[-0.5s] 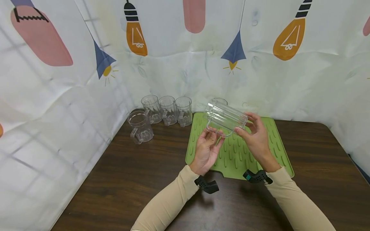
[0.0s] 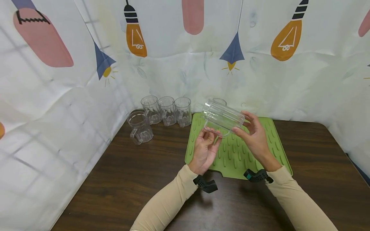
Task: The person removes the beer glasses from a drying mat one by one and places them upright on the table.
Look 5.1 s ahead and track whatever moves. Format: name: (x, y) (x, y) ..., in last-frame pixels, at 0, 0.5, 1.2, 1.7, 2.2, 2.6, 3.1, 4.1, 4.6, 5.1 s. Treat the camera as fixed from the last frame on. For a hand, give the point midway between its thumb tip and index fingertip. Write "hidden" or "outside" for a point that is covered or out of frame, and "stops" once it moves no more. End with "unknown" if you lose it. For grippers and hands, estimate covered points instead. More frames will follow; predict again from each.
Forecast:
clear ribbed beer mug: (224, 116) (222, 117) (216, 117) (206, 115) (200, 115) (193, 117) (182, 121) (167, 129) (161, 129) (158, 129)
left hand: (206, 130) (203, 129) (200, 128) (192, 127) (186, 127) (180, 129) (171, 132) (159, 140) (153, 141) (150, 142)
right hand: (234, 120) (240, 119) (255, 123) (265, 130) (270, 141) (272, 146) (272, 151) (268, 156) unknown

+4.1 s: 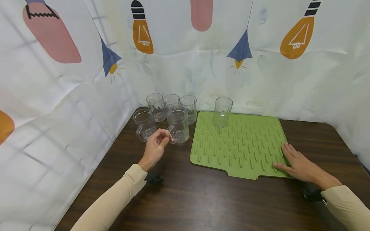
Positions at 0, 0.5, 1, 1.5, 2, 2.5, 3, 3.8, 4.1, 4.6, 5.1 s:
clear ribbed beer mug: (179, 126) (171, 127) (167, 127) stops
left hand: (164, 138) (158, 139) (155, 140) (155, 139) (153, 139) (152, 139) (151, 137) (150, 121) (161, 117) (182, 114) (198, 115)

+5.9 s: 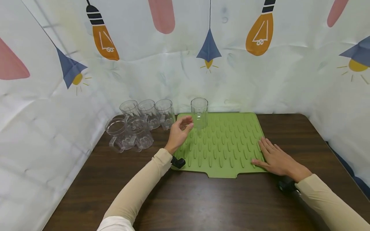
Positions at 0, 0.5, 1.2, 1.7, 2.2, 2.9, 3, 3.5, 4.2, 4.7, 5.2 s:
clear ribbed beer mug: (199, 113) (199, 113) (199, 113) (199, 112) (196, 111) (193, 108) (193, 108) (190, 107) (193, 110) (195, 116) (199, 123)
left hand: (187, 120) (192, 121) (196, 122) (195, 121) (193, 120) (187, 120) (186, 120) (183, 121) (182, 126) (182, 131) (184, 140)

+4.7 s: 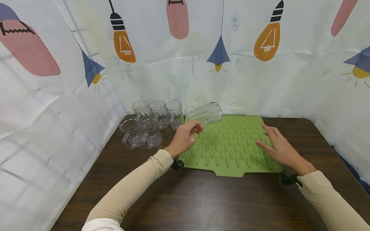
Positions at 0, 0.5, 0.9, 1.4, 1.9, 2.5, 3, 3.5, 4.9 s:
clear ribbed beer mug: (204, 116) (208, 122) (210, 126) (213, 131) (212, 133) (211, 132) (211, 130) (214, 129) (223, 120)
left hand: (192, 129) (194, 138) (197, 143) (201, 148) (203, 150) (203, 151) (203, 148) (207, 142) (195, 130)
right hand: (256, 133) (249, 125) (239, 122) (227, 124) (221, 127) (218, 131) (218, 131) (221, 129) (232, 120)

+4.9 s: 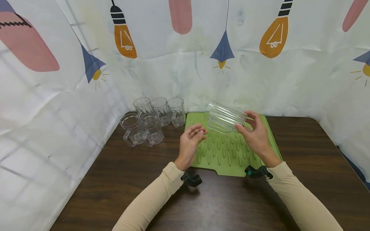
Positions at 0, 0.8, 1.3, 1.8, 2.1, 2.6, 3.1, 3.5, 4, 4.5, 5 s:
clear ribbed beer mug: (226, 118) (223, 117) (222, 117) (222, 118) (221, 118) (218, 116) (214, 116) (211, 116) (204, 116) (194, 118) (187, 121)
left hand: (198, 128) (206, 126) (205, 125) (204, 125) (204, 125) (201, 125) (198, 126) (193, 126) (187, 128) (180, 131) (173, 133)
right hand: (236, 118) (233, 119) (232, 119) (232, 120) (232, 119) (237, 116) (242, 119) (252, 124) (258, 135) (262, 143) (261, 150)

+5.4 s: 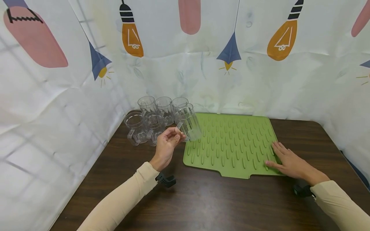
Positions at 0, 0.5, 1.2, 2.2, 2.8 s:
clear ribbed beer mug: (189, 123) (184, 125) (178, 131) stops
left hand: (175, 135) (172, 137) (167, 142) stops

